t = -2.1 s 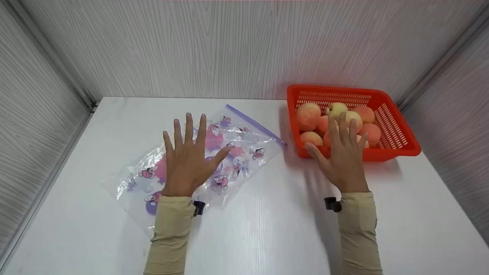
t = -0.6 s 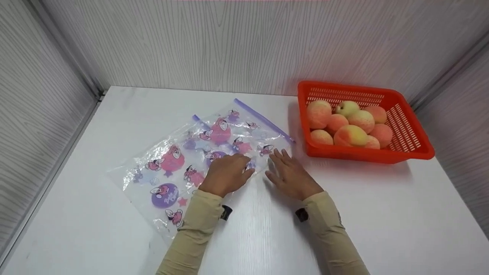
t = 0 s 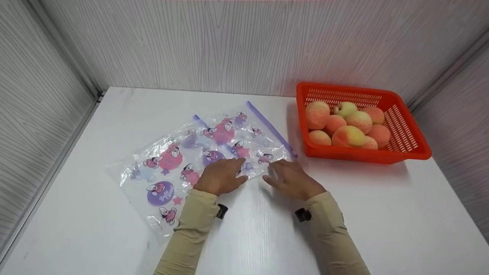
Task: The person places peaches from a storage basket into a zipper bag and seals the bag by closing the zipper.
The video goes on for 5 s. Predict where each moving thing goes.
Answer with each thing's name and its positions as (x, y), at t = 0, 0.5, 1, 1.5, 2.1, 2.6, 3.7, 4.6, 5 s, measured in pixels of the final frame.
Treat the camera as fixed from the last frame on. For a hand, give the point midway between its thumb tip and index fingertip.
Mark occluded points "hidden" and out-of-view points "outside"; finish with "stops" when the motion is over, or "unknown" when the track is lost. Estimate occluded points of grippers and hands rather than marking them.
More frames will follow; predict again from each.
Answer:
clear printed zipper bag with purple seal: (234, 145) (234, 147) (233, 148) (229, 151) (228, 153) (228, 153) (229, 153) (235, 155) (233, 156)
left hand: (242, 167) (240, 167) (242, 166) (251, 168) (256, 170) (257, 171) (270, 146) stops
right hand: (261, 168) (261, 176) (261, 174) (259, 171) (285, 148) (286, 149) (278, 142) (274, 140) (270, 142)

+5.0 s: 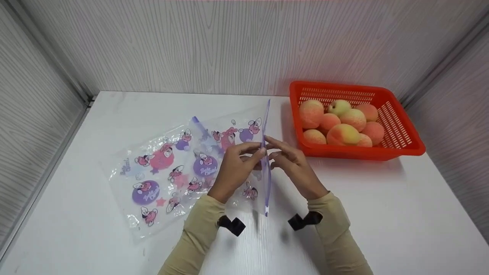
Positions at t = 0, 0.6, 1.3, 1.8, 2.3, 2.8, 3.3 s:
clear printed zipper bag with purple seal: (227, 157) (231, 160) (237, 156) (237, 158) (241, 159) stops
left hand: (263, 144) (258, 144) (207, 136) (224, 140) (237, 140) (243, 139) (243, 137)
right hand: (264, 142) (265, 147) (288, 143) (286, 143) (280, 144) (315, 116) (335, 121)

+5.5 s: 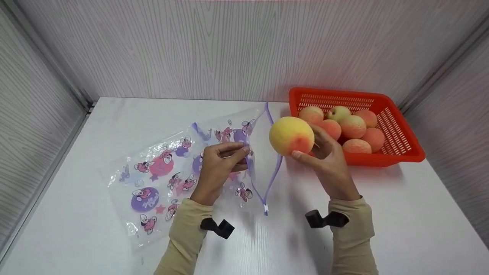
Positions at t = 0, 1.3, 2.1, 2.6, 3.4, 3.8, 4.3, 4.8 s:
clear printed zipper bag with purple seal: hidden (238, 168) (242, 169) (241, 167) (243, 161) (244, 160) (244, 159) (248, 160)
yellow peach with red blush: hidden (275, 148) (253, 177) (253, 177) (236, 175) (226, 173) stops

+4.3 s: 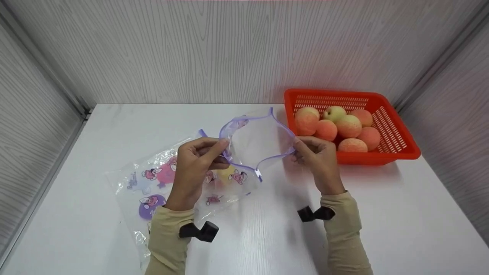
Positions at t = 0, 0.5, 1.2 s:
left hand: (224, 140) (230, 141) (234, 144)
right hand: (289, 137) (311, 126) (304, 105)

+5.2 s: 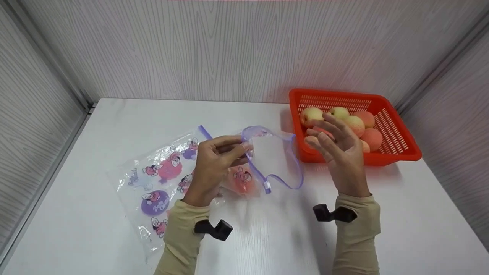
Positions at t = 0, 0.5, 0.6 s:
right hand: (319, 121) (345, 96) (338, 92)

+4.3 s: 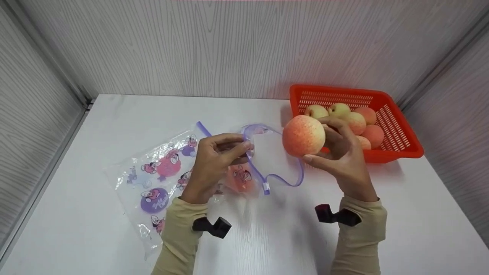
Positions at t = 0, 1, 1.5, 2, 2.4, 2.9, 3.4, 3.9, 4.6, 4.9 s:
pale yellow and pink peach: (241, 179) (241, 179) (241, 179) (241, 179) (238, 178) (246, 181) (250, 184) stops
orange-pink and cream peach: (303, 137) (279, 146) (266, 170) (266, 170) (266, 162) (262, 151) hidden hidden hidden hidden
left hand: (245, 139) (246, 139) (247, 138) (247, 138) (242, 135) (238, 131) (240, 134) stops
right hand: (308, 135) (294, 139) (308, 131) (288, 171) (291, 152) (299, 130) (299, 130) (311, 125) (356, 111) (346, 136)

